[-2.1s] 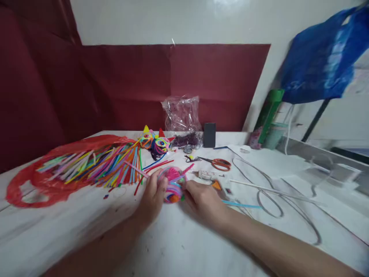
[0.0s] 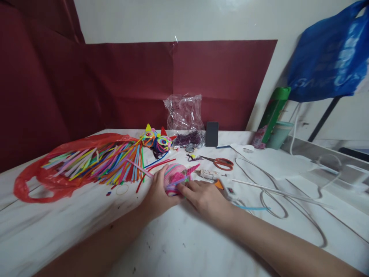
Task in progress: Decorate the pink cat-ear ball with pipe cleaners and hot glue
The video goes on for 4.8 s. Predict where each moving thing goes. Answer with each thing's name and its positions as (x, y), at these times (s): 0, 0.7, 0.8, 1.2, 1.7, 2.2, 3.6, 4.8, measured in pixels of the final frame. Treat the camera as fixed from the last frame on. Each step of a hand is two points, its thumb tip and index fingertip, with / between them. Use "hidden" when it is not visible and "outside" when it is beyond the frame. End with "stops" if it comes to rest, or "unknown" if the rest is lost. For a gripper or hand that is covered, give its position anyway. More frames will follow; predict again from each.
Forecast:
light blue pipe cleaner: (243, 208) (242, 208) (243, 208) (246, 210) (247, 207) (189, 184) (174, 183) (174, 182)
left hand: (180, 194)/(169, 165) (178, 196)/(168, 168) (178, 196)/(168, 168) (178, 197)/(168, 168) (178, 193)/(167, 167) (176, 185)/(164, 165) (168, 176)/(164, 165) (167, 174)/(164, 166)
right hand: (185, 194)/(179, 189) (184, 196)/(179, 193) (184, 195)/(179, 193) (183, 196)/(177, 193) (189, 182)/(190, 188) (186, 184)/(185, 180) (183, 192)/(175, 182) (186, 190)/(175, 182)

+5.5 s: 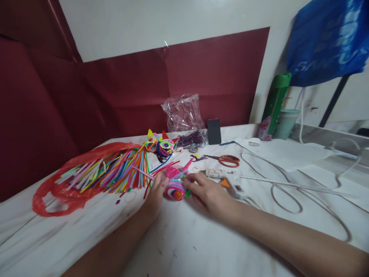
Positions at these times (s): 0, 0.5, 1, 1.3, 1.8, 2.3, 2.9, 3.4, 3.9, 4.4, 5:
light blue pipe cleaner: (178, 185) (178, 186) (178, 186) (179, 187) (181, 184) (183, 186) (191, 184) (187, 184) (239, 186) (237, 195) (236, 194)
right hand: (192, 193)/(180, 186) (191, 193)/(181, 187) (191, 193)/(181, 187) (191, 194)/(180, 186) (194, 189)/(187, 189) (192, 192)/(187, 192) (197, 186)/(196, 187) (194, 182)/(187, 180) (192, 187)/(191, 187) (192, 190)/(183, 184) (192, 193)/(183, 182)

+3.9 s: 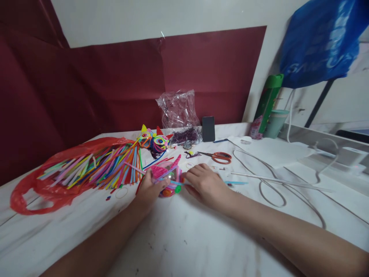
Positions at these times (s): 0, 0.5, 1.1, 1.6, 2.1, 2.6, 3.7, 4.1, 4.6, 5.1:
pink cat-ear ball: (168, 181) (169, 180) (168, 179) (166, 180) (165, 176) (164, 177) (161, 172) (163, 174) (171, 179) (171, 181)
light blue pipe cleaner: (229, 182) (227, 190) (226, 189) (227, 190) (204, 174) (209, 178) (198, 158) (195, 146) (217, 189) (217, 198)
white hot glue gun: (221, 174) (221, 174) (221, 174) (221, 174) (221, 174) (221, 174) (214, 174) (226, 156) (242, 152) (232, 168)
left hand: (170, 179)/(162, 168) (166, 175)/(162, 166) (166, 176)/(162, 165) (169, 175)/(163, 167) (162, 169)/(161, 165) (164, 173)/(160, 167) (158, 166)/(157, 164) (160, 169)/(160, 166) (168, 179)/(159, 162) (167, 181)/(170, 179)
right hand: (185, 183)/(183, 183) (185, 187)/(175, 180) (184, 189)/(176, 178) (184, 188)/(174, 181) (185, 196)/(177, 177) (184, 195)/(175, 176) (214, 182)/(224, 182) (226, 175)/(229, 168) (238, 170)/(247, 166) (224, 183)/(224, 190)

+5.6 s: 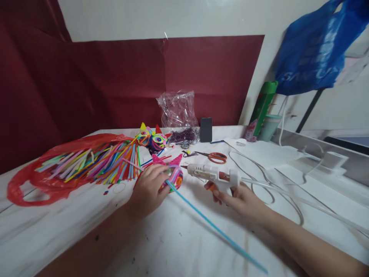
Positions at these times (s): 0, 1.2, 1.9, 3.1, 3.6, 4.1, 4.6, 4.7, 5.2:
light blue pipe cleaner: (212, 225) (179, 222) (183, 224) (184, 224) stops
white hot glue gun: (216, 176) (204, 193) (203, 194) (203, 193) stops
right hand: (214, 193)/(213, 197) (209, 205)/(212, 209) (207, 205)/(207, 206) (207, 201)/(210, 207) stops

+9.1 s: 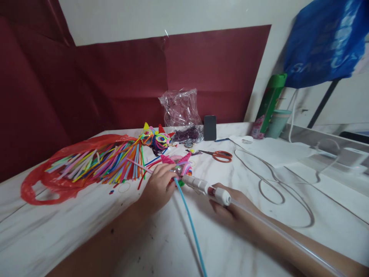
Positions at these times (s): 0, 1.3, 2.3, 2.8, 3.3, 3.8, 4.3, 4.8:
white hot glue gun: (208, 189) (207, 190) (207, 190) (207, 190) (209, 189) (215, 180) stops

